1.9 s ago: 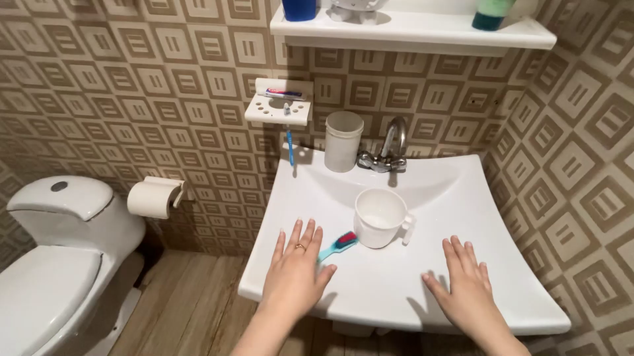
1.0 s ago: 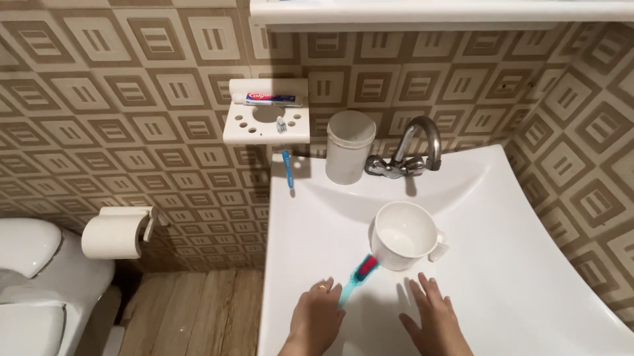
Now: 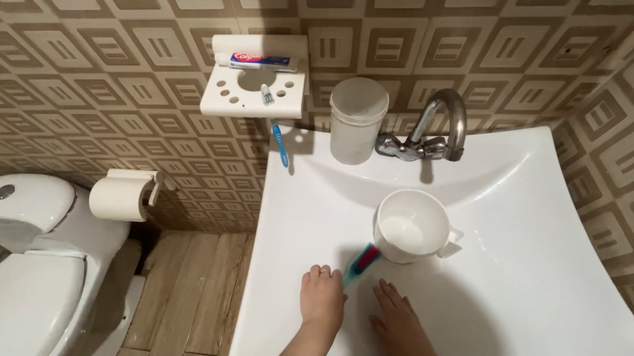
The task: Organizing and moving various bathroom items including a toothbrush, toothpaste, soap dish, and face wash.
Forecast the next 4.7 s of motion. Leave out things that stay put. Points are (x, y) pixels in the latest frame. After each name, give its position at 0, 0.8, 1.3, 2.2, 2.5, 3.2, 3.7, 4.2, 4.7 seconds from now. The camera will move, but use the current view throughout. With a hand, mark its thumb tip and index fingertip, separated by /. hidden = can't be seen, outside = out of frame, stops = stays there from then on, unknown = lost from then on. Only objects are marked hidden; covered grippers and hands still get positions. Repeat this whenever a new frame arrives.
turquoise scrub brush with red and blue bristles: (359, 266) (368, 280) (399, 298) outside outside outside outside hidden hidden
left hand: (343, 299)/(335, 283) (355, 307)/(351, 306) (367, 316)/(362, 317) outside outside outside outside unknown
right hand: (374, 320)/(377, 287) (395, 302)/(402, 280) (437, 299)/(436, 295) outside outside outside unknown

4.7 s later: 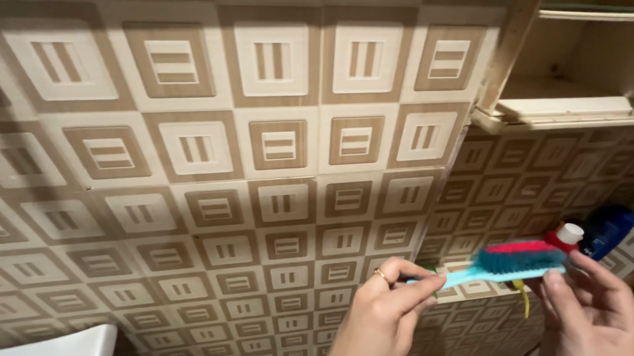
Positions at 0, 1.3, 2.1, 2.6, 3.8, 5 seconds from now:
turquoise scrub brush with red and blue bristles: (503, 265) (600, 96) (563, 97) (542, 86) (546, 84) hidden
left hand: (425, 300)/(443, 281) (550, 123)/(541, 136) (510, 132)/(512, 133) (519, 137)/(502, 122) (553, 153)/(538, 106) (210, 320)/(131, 280)
right hand: (556, 274)/(578, 257) (614, 105)/outside (584, 109)/(595, 95) (579, 81)/(563, 88) (570, 116)/(584, 83) (301, 255)/(325, 183)

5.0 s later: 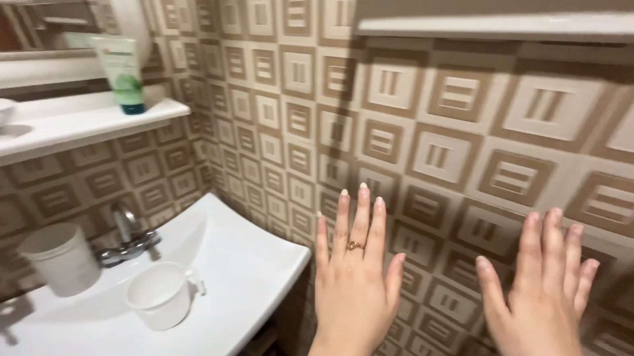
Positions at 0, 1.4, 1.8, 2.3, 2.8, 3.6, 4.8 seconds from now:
white plastic mug with handle: (160, 295) (160, 295) (160, 295) (160, 295) (160, 295) (172, 291) (162, 298)
left hand: (400, 255)/(377, 201) (141, 246)/(104, 214) (121, 242)/(86, 217) (109, 277)/(78, 264) (120, 311)/(94, 301) (122, 336)/(101, 328) outside
right hand: (480, 265)/(538, 216) (228, 236)/(247, 193) (199, 223)/(214, 186) (186, 249)/(193, 220) (192, 281)/(197, 260) (206, 284)/(217, 290) (176, 296)/(192, 292)

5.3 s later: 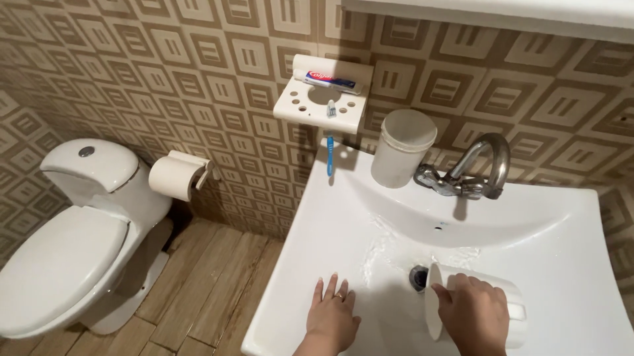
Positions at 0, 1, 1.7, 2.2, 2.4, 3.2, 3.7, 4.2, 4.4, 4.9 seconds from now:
white plastic mug with handle: (458, 302) (372, 277) (180, 266) (91, 271) (79, 257) (58, 229) (2, 236) outside outside (13, 216)
left hand: (357, 319)/(350, 292) (341, 297)/(333, 270) (205, 284)/(205, 260) (120, 292)/(112, 264) (103, 284)/(92, 261) (72, 264)/(45, 253) (27, 268)/(7, 260) (2, 274)/outside outside (25, 249)/(23, 241)
right hand: (436, 288)/(456, 301) (401, 263)/(426, 278) (252, 246)/(273, 259) (179, 244)/(201, 255) (159, 235)/(181, 242) (128, 221)/(150, 220) (76, 231)/(98, 227) (50, 234)/(66, 227) (54, 228)/(67, 224) (72, 218)/(82, 210)

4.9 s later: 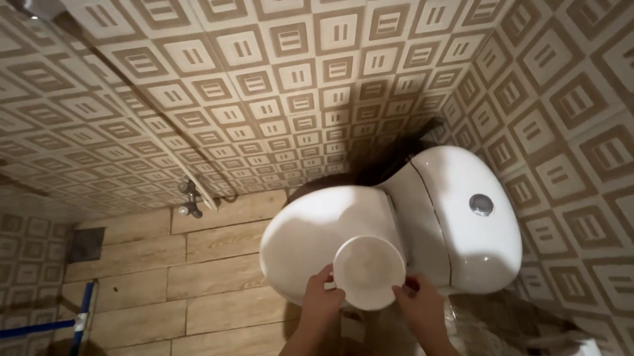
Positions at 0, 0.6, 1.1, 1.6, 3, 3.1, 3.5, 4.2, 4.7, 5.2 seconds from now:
white plastic mug with handle: (369, 272) (365, 253) (366, 244) (365, 239) (381, 264) (383, 267) (383, 267) (383, 267) (383, 267) hidden
left hand: (339, 290)/(341, 265) (341, 267)/(337, 244) (343, 256)/(338, 232) (341, 248)/(333, 224) (382, 296)/(394, 256) (393, 308)/(406, 266) outside outside outside outside
right hand: (394, 287)/(406, 277) (386, 265)/(397, 260) (384, 257)/(393, 255) (383, 249)/(399, 239) (450, 319)/(496, 306) (463, 335)/(512, 325) outside outside outside outside

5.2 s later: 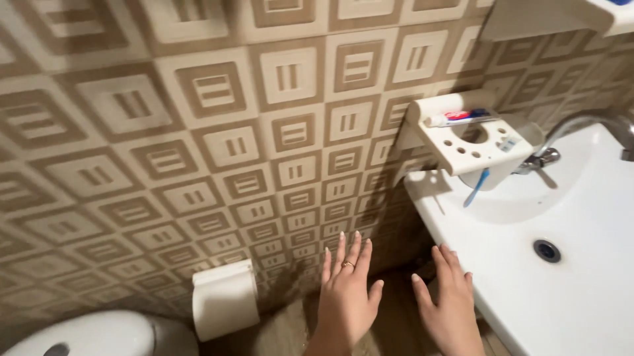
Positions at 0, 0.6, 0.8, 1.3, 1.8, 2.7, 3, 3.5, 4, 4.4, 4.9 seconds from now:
white plastic jar containing a sponge: (507, 161) (507, 161) (507, 161) (507, 161) (493, 152) (535, 185) (584, 221) outside outside outside outside
left hand: (379, 283)/(366, 241) (438, 267)/(428, 226) (461, 256)/(449, 217) (503, 238)/(477, 211) (513, 243)/(485, 216) (528, 228)/(510, 200) (570, 227)/(548, 203) outside outside outside outside
right hand: (416, 277)/(436, 248) (475, 252)/(495, 232) (491, 231)/(507, 215) (511, 176)/(514, 169) (518, 147)/(522, 148) (564, 192)/(560, 183) (624, 239)/(615, 223) outside outside outside outside

